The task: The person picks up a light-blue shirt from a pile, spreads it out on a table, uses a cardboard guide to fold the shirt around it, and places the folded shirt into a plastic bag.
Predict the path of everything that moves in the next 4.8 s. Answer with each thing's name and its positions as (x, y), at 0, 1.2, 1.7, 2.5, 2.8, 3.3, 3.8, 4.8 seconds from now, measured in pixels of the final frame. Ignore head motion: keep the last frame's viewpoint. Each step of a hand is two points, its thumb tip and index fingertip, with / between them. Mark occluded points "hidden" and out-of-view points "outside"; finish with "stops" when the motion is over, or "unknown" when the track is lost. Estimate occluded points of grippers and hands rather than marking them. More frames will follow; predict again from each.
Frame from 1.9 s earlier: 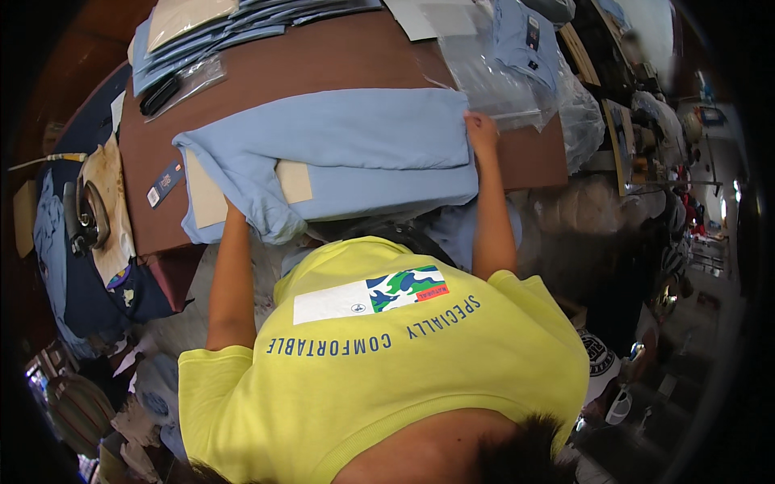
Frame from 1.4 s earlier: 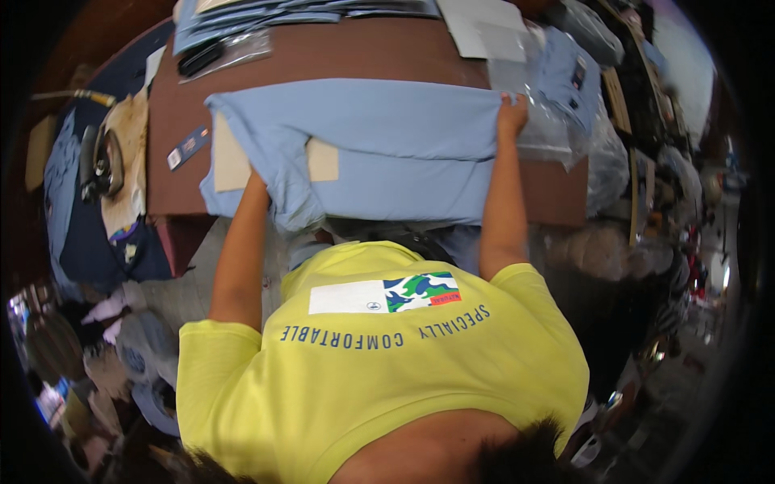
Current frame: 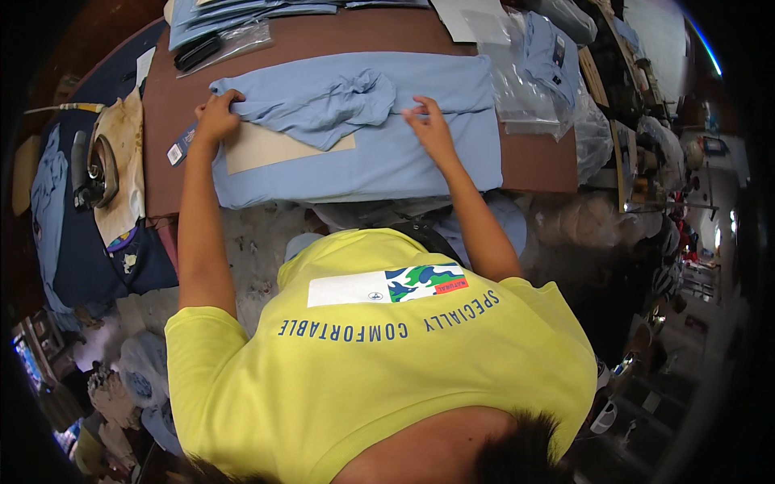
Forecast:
light-blue shirt: (361, 131) (362, 133) (357, 135) (359, 104) (365, 106) (372, 102) (383, 101) (349, 103)
left hand: (230, 118)/(241, 99) (194, 150)/(172, 141) (297, 217)/(287, 211) (231, 76)/(241, 77) (237, 81)/(250, 83) (240, 100)/(233, 93) (282, 120)/(270, 104) (277, 119)/(282, 119)
right hand: (410, 110)/(419, 103) (494, 152)/(502, 155) (493, 179)/(500, 182) (495, 86)/(499, 84) (470, 101)/(479, 88) (490, 126)/(497, 126) (492, 121)/(497, 115) (299, 105)/(296, 95)

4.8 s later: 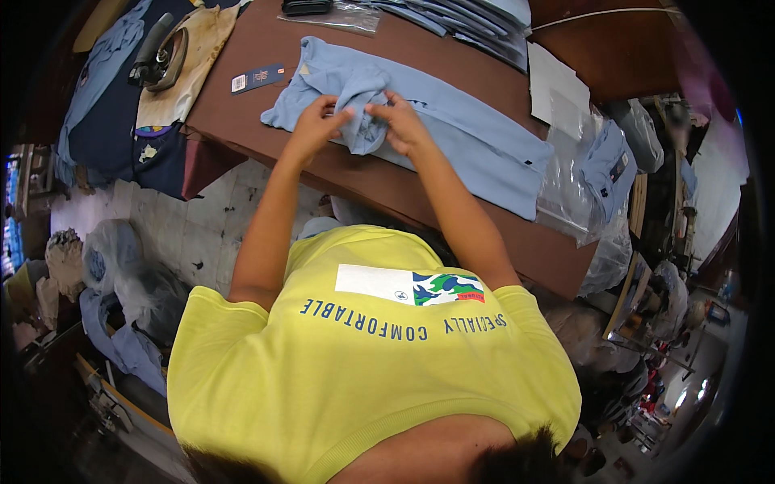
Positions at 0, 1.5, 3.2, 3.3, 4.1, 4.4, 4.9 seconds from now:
light-blue shirt: (412, 121) (424, 128) (440, 135) (438, 135) (417, 124) stops
left hand: (343, 103)/(346, 105) (285, 86)/(298, 94) (454, 136)/(455, 113) (453, 138)/(454, 115) (471, 143)/(472, 122) (461, 126)/(470, 115) (487, 136)/(493, 125)
right hand: (368, 100)/(369, 91) (430, 138)/(440, 112) (513, 171)/(533, 171) (517, 168)/(534, 168) (481, 198)/(493, 180) (489, 190)/(491, 183) (497, 158)/(500, 157)

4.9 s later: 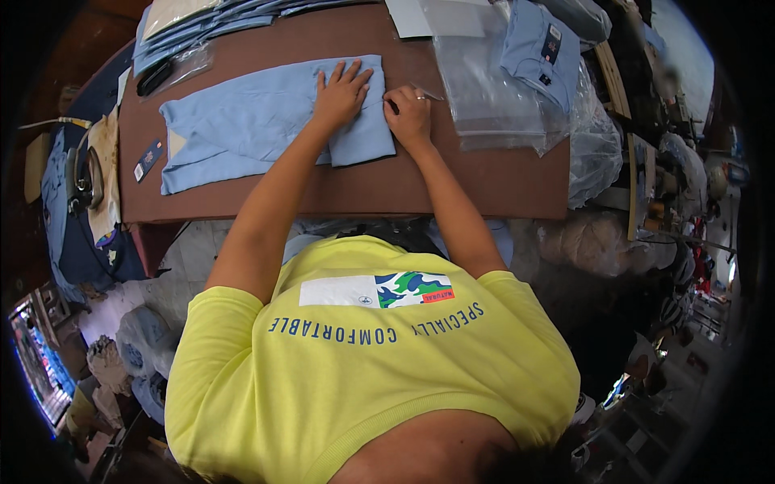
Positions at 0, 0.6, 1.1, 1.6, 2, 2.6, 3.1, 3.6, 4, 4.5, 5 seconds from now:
light-blue shirt: (279, 116) (278, 120) (270, 123) (267, 122) (260, 132) (234, 131) (227, 131) (230, 127) (228, 129) (229, 130) (238, 130)
left hand: (366, 87)/(369, 71) (389, 136)/(396, 104) (401, 160)/(390, 120) (391, 136)/(384, 97) (335, 162)/(334, 100) (185, 159)/(179, 141) (250, 134)/(237, 104) (272, 130)/(261, 100) (272, 130)/(259, 100) (266, 112)/(262, 92) (294, 94)/(304, 98)
right hand: (386, 104)/(388, 101) (394, 84)/(386, 73) (375, 58)/(377, 50) (402, 74)/(372, 66) (406, 66)/(397, 62) (201, 90)/(207, 78) (299, 97)/(300, 90) (299, 103)/(303, 98) (294, 126)/(298, 123) stops

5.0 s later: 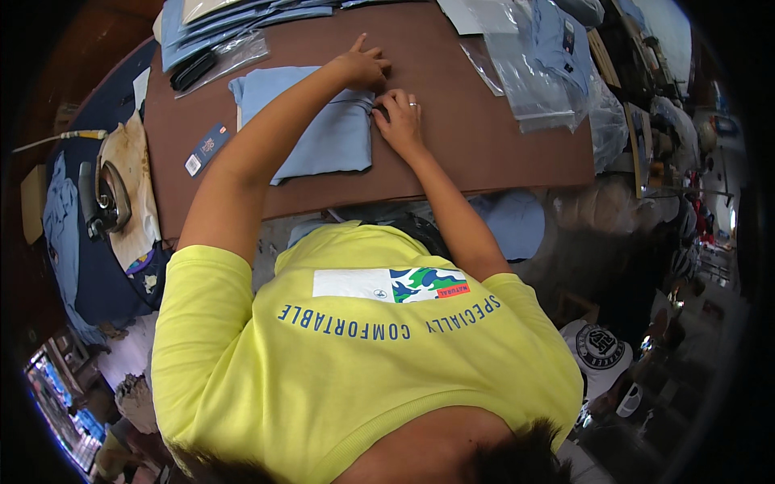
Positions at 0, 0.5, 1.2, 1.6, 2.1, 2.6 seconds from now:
left hand: (370, 83)/(377, 88) (361, 69)/(367, 69) (253, 140)/(240, 134) (244, 135)/(239, 143) (247, 136)/(240, 141) (254, 167)/(247, 180)
right hand: (375, 113)/(379, 106) (377, 126)/(380, 121) (338, 144)/(328, 116) (349, 111)/(349, 103) (319, 104)/(309, 95) (257, 76)/(269, 61)

